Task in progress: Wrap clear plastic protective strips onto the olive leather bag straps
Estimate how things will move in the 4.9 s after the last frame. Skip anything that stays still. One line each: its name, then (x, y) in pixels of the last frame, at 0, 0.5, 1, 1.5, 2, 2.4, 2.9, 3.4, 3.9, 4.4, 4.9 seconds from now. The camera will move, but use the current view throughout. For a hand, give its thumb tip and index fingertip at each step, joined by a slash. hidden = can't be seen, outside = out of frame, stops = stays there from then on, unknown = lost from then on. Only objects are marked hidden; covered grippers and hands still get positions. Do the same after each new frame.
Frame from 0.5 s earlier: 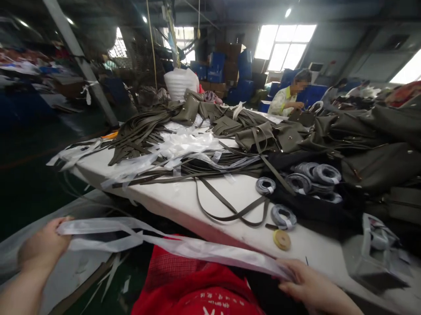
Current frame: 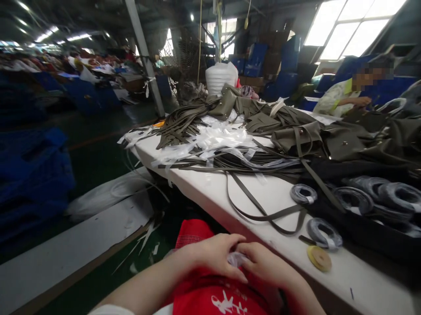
clear plastic protective strips: (236, 259) (258, 244) (260, 231) (256, 233) (262, 227) (259, 218) (268, 236) (269, 240) (265, 237) (268, 240) (259, 236)
left hand: (238, 275)/(240, 240) (249, 268)/(247, 261) (258, 224)/(261, 241) (260, 226)/(260, 218) (268, 232)/(265, 245) (264, 222)/(265, 233) (268, 240)/(270, 260) (268, 243)/(266, 258) (265, 241)/(263, 256) (268, 244)/(268, 261) (260, 240)/(260, 258)
right hand: (246, 264)/(240, 267) (279, 240)/(280, 251) (267, 226)/(264, 231) (271, 231)/(266, 238) (301, 249)/(302, 243) (313, 263)/(323, 254) (276, 231)/(272, 234) (307, 261)/(318, 250) (307, 260)/(319, 250) (307, 251)/(306, 243) (270, 232)/(266, 233)

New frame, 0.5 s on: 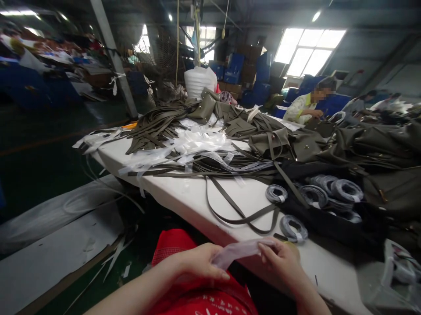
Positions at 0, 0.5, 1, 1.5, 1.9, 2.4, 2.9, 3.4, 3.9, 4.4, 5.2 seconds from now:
clear plastic protective strips: (237, 250) (238, 236) (234, 239) (240, 232) (237, 223) (246, 241) (247, 244) (244, 242) (246, 245) (238, 242) (204, 239)
left hand: (228, 278)/(226, 270) (236, 230)/(240, 247) (238, 232)/(239, 222) (246, 237)/(244, 249) (241, 227)/(243, 238) (245, 245)/(248, 265) (246, 248)/(245, 263) (243, 246)/(242, 261) (246, 249)/(246, 266) (238, 246)/(239, 264) (239, 222)/(237, 231)
right hand: (256, 243)/(258, 254) (245, 231)/(242, 235) (248, 235)/(245, 243) (276, 249)/(276, 243) (286, 259)/(294, 249) (253, 235)/(250, 238) (282, 259)/(290, 247) (281, 258)/(291, 246) (281, 250)/(280, 241) (247, 237)/(244, 238) (241, 217)/(240, 218)

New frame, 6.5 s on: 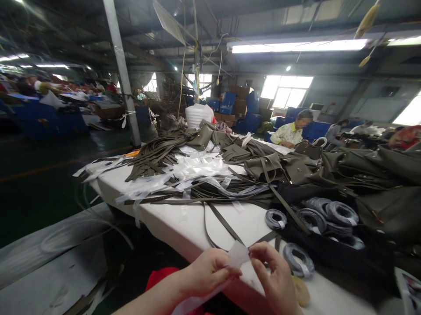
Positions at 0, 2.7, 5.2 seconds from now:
clear plastic protective strips: (235, 259) (181, 251) (166, 271)
olive leather bag straps: (230, 232) (197, 229) (216, 235)
left hand: (242, 271)/(231, 287) (191, 268)/(195, 268) (168, 281)/(170, 301)
right hand: (249, 256)/(250, 256) (214, 224)/(209, 226) (226, 220)/(221, 224)

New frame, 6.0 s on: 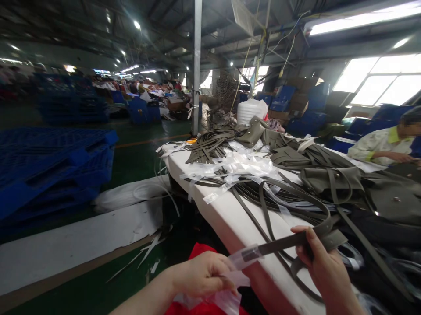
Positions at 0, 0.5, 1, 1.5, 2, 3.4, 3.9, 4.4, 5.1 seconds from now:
clear plastic protective strips: (234, 270) (243, 270) (233, 271) (237, 269) (238, 277) hidden hidden (223, 293) outside
olive leather bag straps: (289, 242) (272, 244) (297, 270) (287, 251) (280, 251) hidden hidden (266, 254) (263, 255)
left hand: (238, 288)/(244, 302) (243, 289)/(251, 299) (250, 275)/(245, 282) (250, 268)/(241, 271) (255, 277)/(248, 282) unknown
right hand: (306, 231)/(296, 231) (254, 254)/(248, 249) (346, 254)/(297, 250) (256, 266)/(252, 260) (253, 268)/(265, 284) unknown

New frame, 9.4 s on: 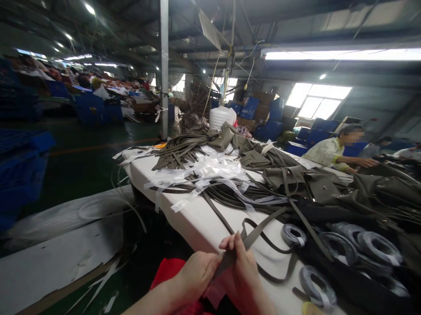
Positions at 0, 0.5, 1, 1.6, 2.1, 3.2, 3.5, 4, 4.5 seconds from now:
clear plastic protective strips: (214, 289) hidden hidden (251, 287) (292, 272) (358, 266) (317, 264) (261, 254) (259, 265)
olive leather bag straps: (237, 250) (245, 241) (258, 250) (274, 256) (337, 232) (399, 223) (400, 235) (280, 241) (285, 254)
left hand: (223, 251)/(215, 283) (227, 252)/(219, 273) (239, 260)/(227, 280) (262, 256)/(254, 282) (303, 234)/(294, 258) (391, 216)/(359, 251) outside/(387, 251) (361, 181)/(346, 215) (313, 209)/(299, 236)
right hand: (239, 232)/(233, 247) (253, 224)/(240, 239) (275, 224)/(261, 239) (287, 231)/(259, 236) (320, 224)/(285, 224) outside outside outside/(391, 222) (280, 245)/(258, 248)

